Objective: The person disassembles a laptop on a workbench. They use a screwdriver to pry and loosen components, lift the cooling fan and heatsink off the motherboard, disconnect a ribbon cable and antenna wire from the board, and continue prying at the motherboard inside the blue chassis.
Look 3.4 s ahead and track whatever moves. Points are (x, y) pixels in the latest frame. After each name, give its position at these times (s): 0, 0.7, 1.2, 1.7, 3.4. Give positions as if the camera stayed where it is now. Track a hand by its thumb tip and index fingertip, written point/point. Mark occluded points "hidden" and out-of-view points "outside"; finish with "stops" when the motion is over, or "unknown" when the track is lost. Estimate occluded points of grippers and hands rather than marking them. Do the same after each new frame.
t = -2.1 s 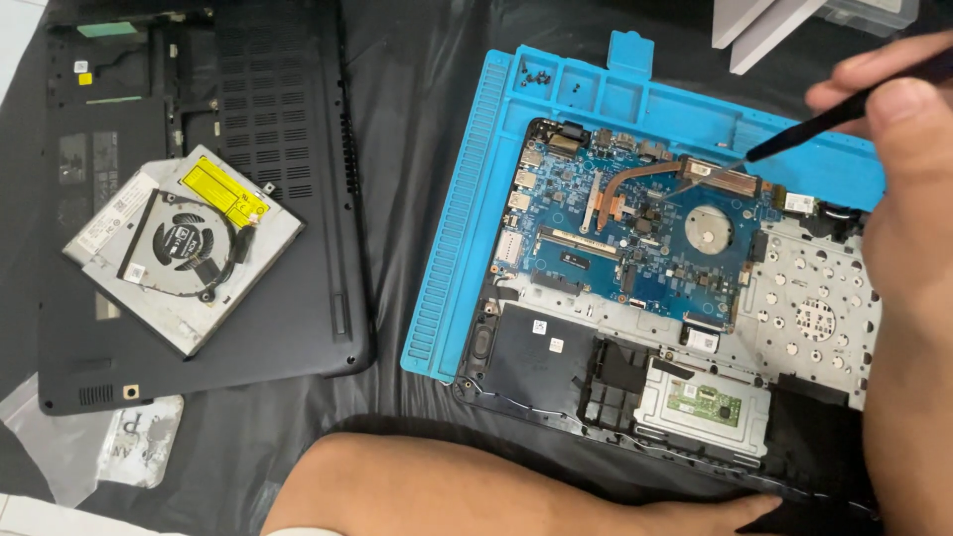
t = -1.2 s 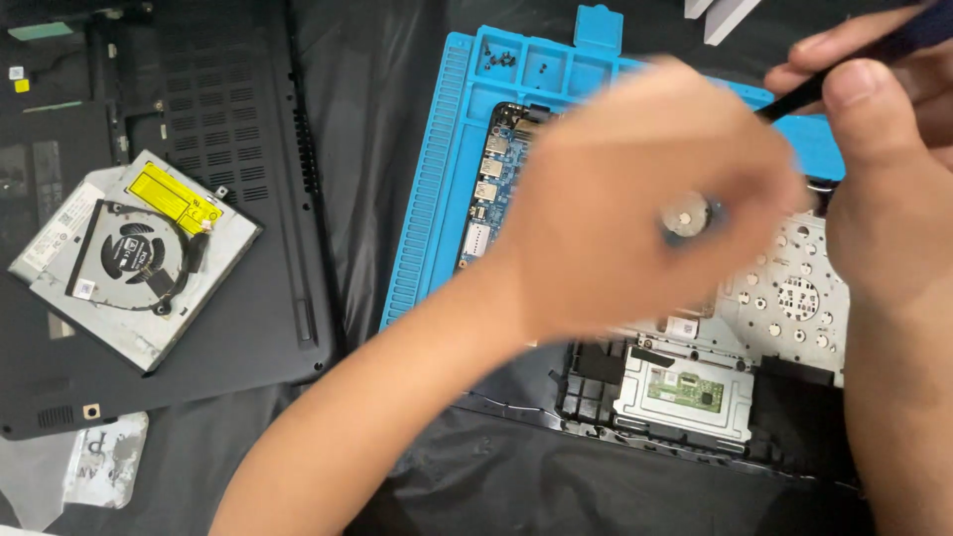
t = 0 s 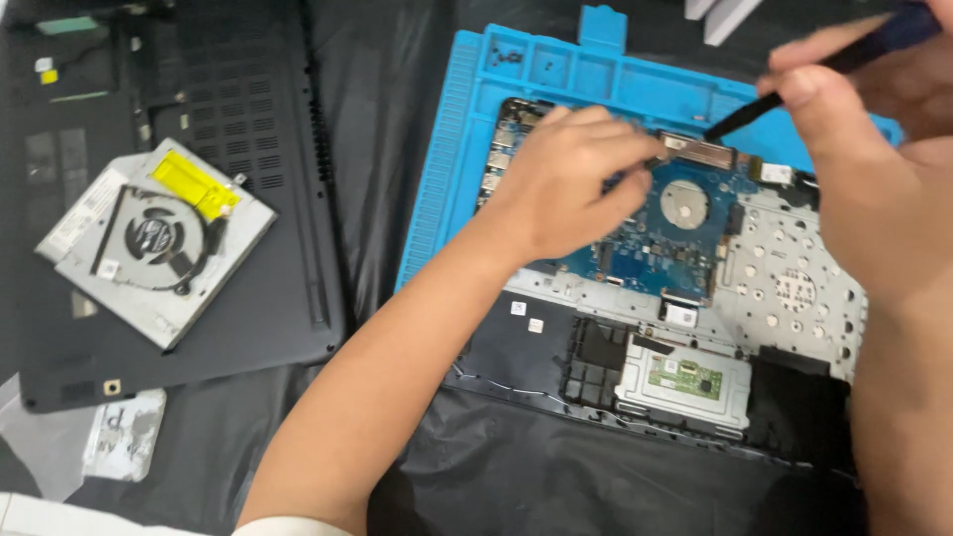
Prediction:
black and blue screwdriver: (765, 104) (725, 88) (732, 92) (748, 86) (752, 79)
left hand: (641, 175)/(652, 160) (645, 161)/(646, 151) (645, 167)/(644, 156) (491, 45)/(539, 44) (501, 32)/(525, 44)
right hand: (815, 95)/(820, 71) (776, 53)/(747, 68) (811, 55)/(766, 50) (829, 59)/(795, 62) (851, 99)/(818, 83)

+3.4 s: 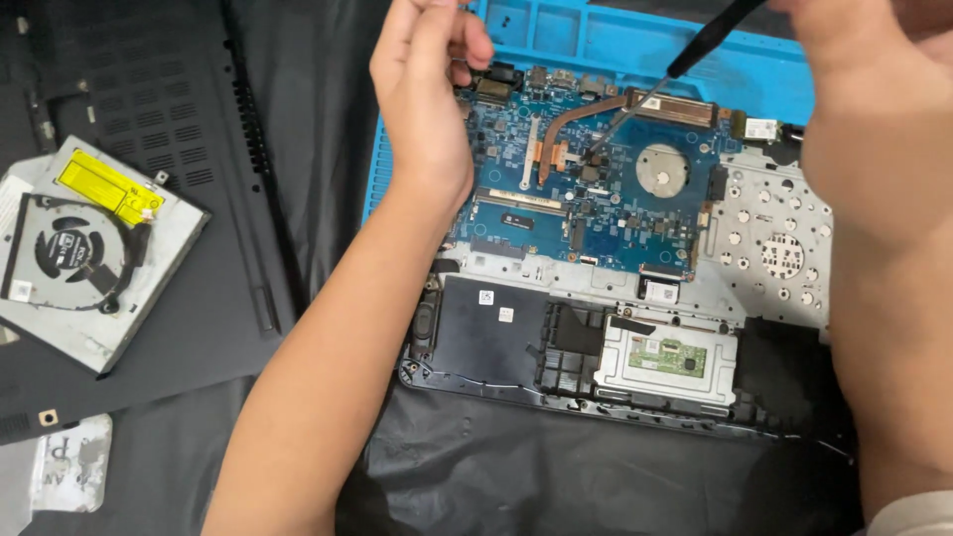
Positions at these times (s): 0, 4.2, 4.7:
left hand: (440, 2)/(469, 14) (684, 290)/(715, 222) (702, 365)/(723, 367)

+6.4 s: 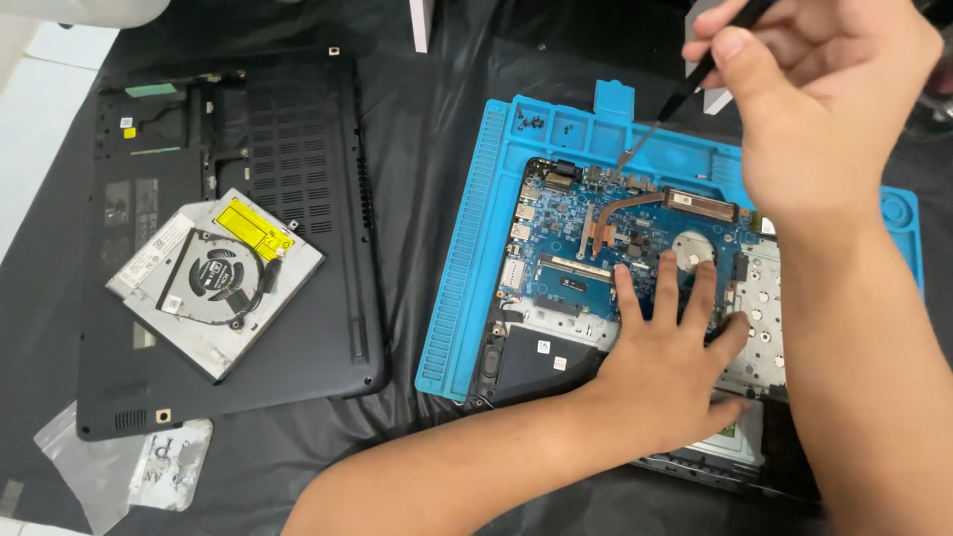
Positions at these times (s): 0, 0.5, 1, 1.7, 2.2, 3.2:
black and blue screwdriver: (692, 80) (677, 86) (683, 85) (675, 102) (689, 96) (689, 105)
right hand: (741, 60)/(745, 27) (716, 48)/(719, 20) (712, 57)/(720, 12) (710, 67)/(719, 16) (726, 78)/(732, 45) (730, 79)/(747, 44)

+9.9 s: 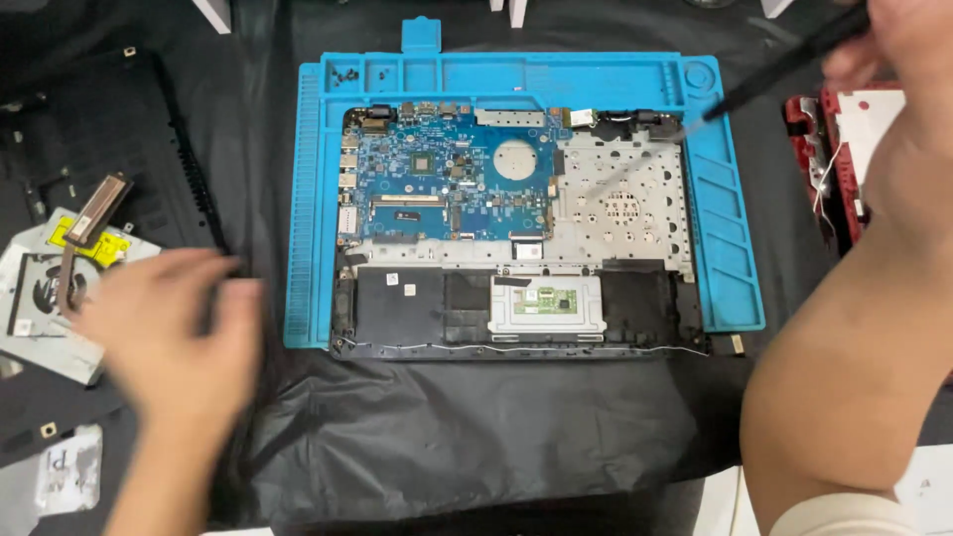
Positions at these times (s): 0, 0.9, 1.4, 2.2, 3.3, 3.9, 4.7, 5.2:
black and blue screwdriver: (752, 85) (771, 89) (714, 173) (752, 257) stops
thin white speaker wire: (514, 347) (514, 347) (514, 347) (514, 347) (497, 354) (530, 349) (543, 356) (540, 356)
left hand: (248, 298)/(226, 288) (567, 276)/(561, 220) (571, 272)/(564, 222) (715, 365)/(717, 334) (619, 367)/(624, 355) (603, 362)/(615, 362) (607, 366)/(605, 362) (588, 363)/(587, 363)
right hand: (903, 27)/(859, 65) (804, 105)/(815, 79) (701, 185)/(726, 148) (725, 349)/(729, 324) (683, 365)/(694, 349) (683, 375)/(679, 337) (644, 370)/(652, 368) (620, 376)/(627, 370)

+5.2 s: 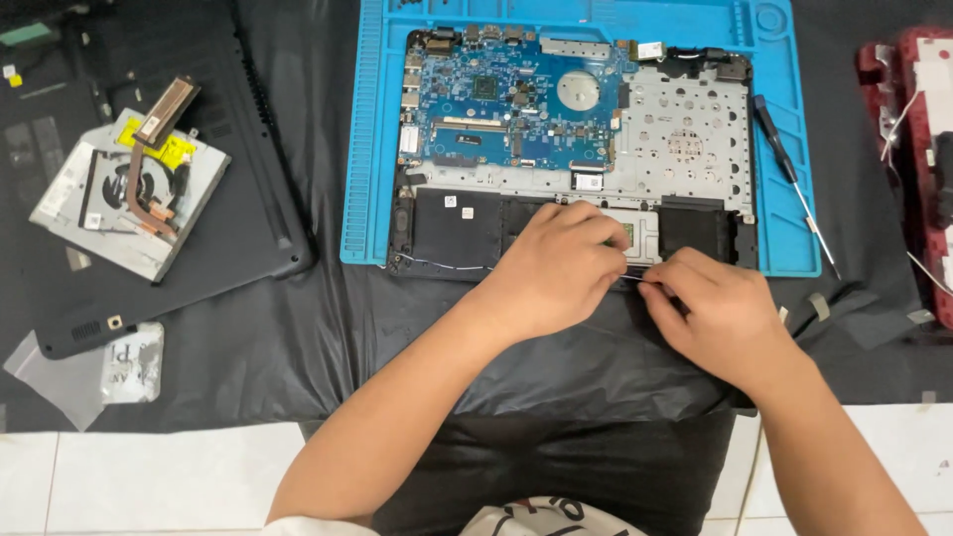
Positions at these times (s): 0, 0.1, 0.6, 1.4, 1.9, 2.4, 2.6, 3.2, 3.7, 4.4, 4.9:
thin white speaker wire: (563, 272) (560, 270) (563, 278) (497, 278) (491, 281) (454, 294) (446, 300) (458, 319) (449, 345) (481, 324) (417, 364)
left hand: (613, 273)/(612, 274) (609, 272)/(611, 275) (529, 309)/(549, 279) (498, 287)/(502, 279) (493, 280)/(505, 272) (445, 261)/(452, 256) (423, 253)/(430, 251) (405, 241)/(423, 231) (401, 234)/(416, 215) (407, 233)/(385, 234) (403, 219)/(383, 186)
right hand: (644, 289)/(652, 282) (629, 295)/(636, 285) (623, 287)/(621, 279) (546, 282)/(542, 276) (543, 285)/(540, 274) (548, 273)/(540, 262) (545, 282)/(544, 277) (549, 283)/(556, 286) (540, 306)/(539, 305) (579, 266)/(585, 261) (557, 312)/(527, 242)

